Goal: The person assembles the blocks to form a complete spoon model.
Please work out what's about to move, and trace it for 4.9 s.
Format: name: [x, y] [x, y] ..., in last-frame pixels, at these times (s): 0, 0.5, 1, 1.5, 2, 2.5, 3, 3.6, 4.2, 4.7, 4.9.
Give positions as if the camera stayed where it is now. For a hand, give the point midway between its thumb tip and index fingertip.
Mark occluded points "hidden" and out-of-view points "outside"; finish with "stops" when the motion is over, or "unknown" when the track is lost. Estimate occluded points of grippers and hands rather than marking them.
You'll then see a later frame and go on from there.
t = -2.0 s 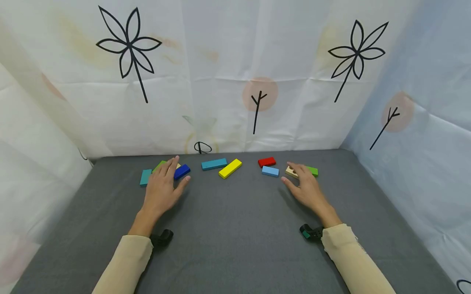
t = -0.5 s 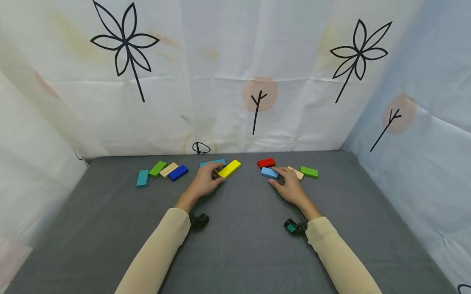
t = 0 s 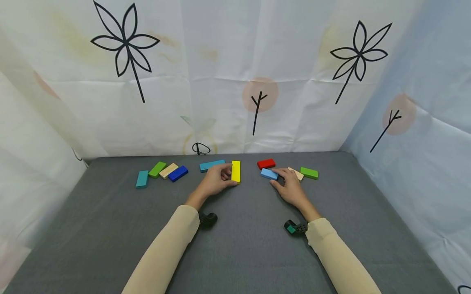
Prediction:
long yellow block: [235, 171] [238, 171] [239, 173] [234, 190] [235, 204] stops
light blue block: [269, 174] [269, 176] [269, 176] [269, 176] [269, 175] [269, 175] [269, 175] [269, 176] [269, 178] [260, 178] [254, 180]
left hand: [233, 174] [236, 170] [239, 173] [234, 190] [236, 205] [237, 205] [236, 203] stops
right hand: [271, 176] [271, 177] [271, 177] [271, 177] [271, 177] [271, 177] [271, 177] [271, 177] [272, 179] [263, 180] [256, 181]

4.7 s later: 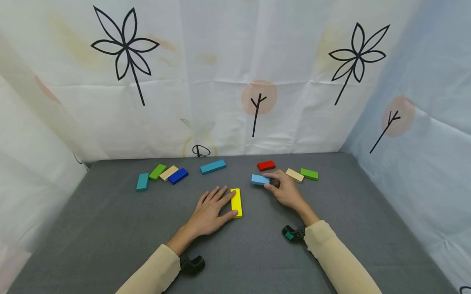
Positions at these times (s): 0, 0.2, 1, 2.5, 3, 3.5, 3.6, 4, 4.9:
light blue block: [261, 180] [254, 182] [235, 184] stops
right hand: [263, 181] [256, 183] [238, 185] [240, 182] [272, 172] [295, 168] [299, 167] [310, 169] [308, 175]

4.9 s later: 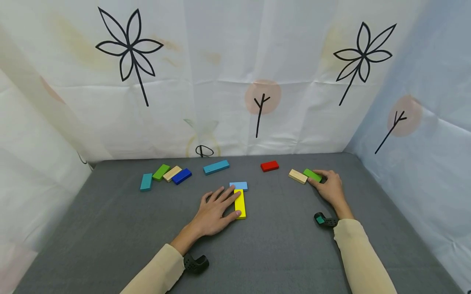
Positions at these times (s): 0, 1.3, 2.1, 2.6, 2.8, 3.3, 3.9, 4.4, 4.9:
green block: [313, 176] [311, 177] [307, 177] [309, 175] [304, 171] [271, 192] [249, 224] [244, 228] [242, 227]
right hand: [312, 176] [308, 176] [306, 178] [309, 176] [305, 172] [271, 194] [247, 227] [242, 232] [242, 231]

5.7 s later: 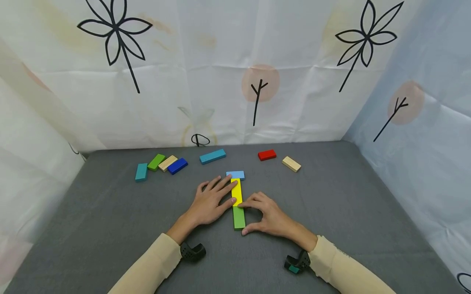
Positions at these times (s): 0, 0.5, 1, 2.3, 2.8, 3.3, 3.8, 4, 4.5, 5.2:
natural wood block: [291, 164] [291, 164] [291, 164] [292, 169] [292, 170] [292, 172] [286, 175] [276, 182] [252, 206] [240, 235]
right hand: [239, 221] [239, 222] [257, 194] [289, 175] [291, 172] [291, 172] [285, 176] [274, 182] [249, 209] [236, 237]

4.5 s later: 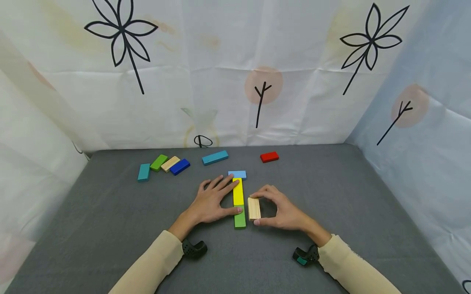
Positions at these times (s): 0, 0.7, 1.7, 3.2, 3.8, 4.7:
natural wood block: [254, 208] [242, 237] [241, 240] stops
right hand: [251, 211] [238, 239] [236, 246] [268, 183] [264, 179] [240, 190]

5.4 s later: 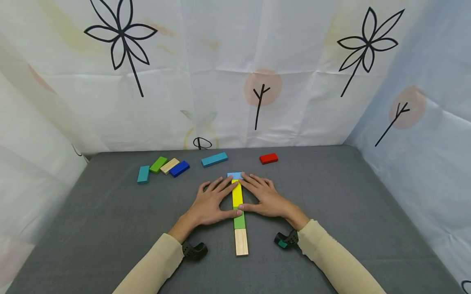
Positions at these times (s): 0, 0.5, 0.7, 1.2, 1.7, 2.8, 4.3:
long teal block: [214, 159] [214, 159] [214, 159] [214, 159] [219, 161] [235, 168] [235, 169]
left hand: [238, 197] [234, 190] [224, 176] [207, 159] [211, 161] [226, 168] unknown

